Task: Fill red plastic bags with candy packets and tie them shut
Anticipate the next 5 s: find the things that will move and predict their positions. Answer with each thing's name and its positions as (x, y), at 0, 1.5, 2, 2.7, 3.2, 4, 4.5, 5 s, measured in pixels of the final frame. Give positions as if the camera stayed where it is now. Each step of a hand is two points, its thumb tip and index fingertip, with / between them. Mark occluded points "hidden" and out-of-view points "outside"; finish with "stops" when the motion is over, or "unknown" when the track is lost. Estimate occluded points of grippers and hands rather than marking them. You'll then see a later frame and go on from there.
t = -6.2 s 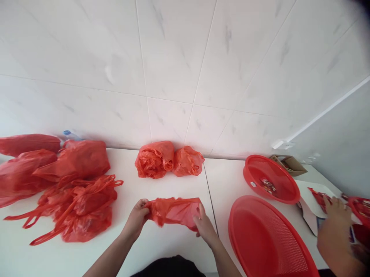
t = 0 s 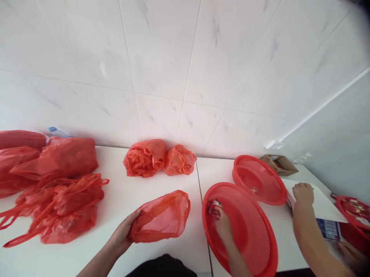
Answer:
red plastic bag: (162, 217) (168, 215) (161, 215) (158, 213) (156, 217) (152, 232) (162, 231) (161, 229)
handful of candy packets: (216, 209) (168, 212) (162, 217) (150, 217) (148, 221) (145, 243) hidden hidden
left hand: (145, 210)/(147, 210) (148, 210)/(151, 209) (145, 211)/(150, 208) (133, 206)/(132, 193) (121, 208)/(127, 198) (138, 204)/(141, 196) (147, 234)/(161, 217) (162, 236)/(164, 238)

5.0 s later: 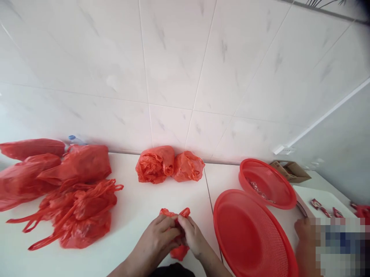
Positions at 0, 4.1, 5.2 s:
left hand: (180, 241)/(182, 243) (147, 240)/(145, 207) (147, 242)/(145, 207)

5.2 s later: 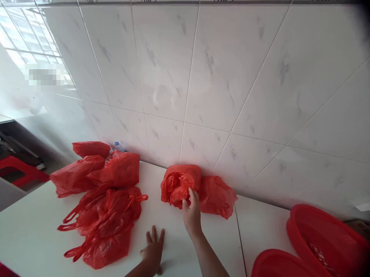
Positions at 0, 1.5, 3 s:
red plastic bag: (184, 190) (196, 271) outside
left hand: outside/(163, 230) (167, 250)/(167, 247) (180, 251)/(180, 258)
right hand: (186, 200)/(189, 188) outside outside

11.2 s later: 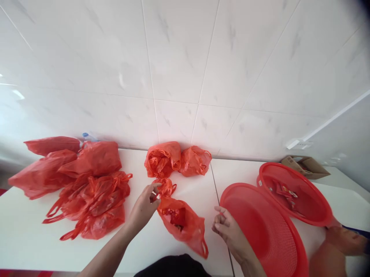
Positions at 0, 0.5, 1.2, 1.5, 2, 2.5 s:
red plastic bag: (182, 223) (173, 224) (183, 210) (188, 216) (188, 214) (188, 219)
left hand: (158, 198)/(161, 185) (155, 198)/(157, 190) (172, 204)/(183, 201) (182, 211)/(186, 200) (180, 199)/(182, 198) (182, 207)/(182, 207)
right hand: (215, 221)/(216, 208) (188, 244)/(186, 241) (180, 206)/(179, 194) (184, 200)/(183, 203) (201, 195)/(185, 200) (191, 206)/(187, 203)

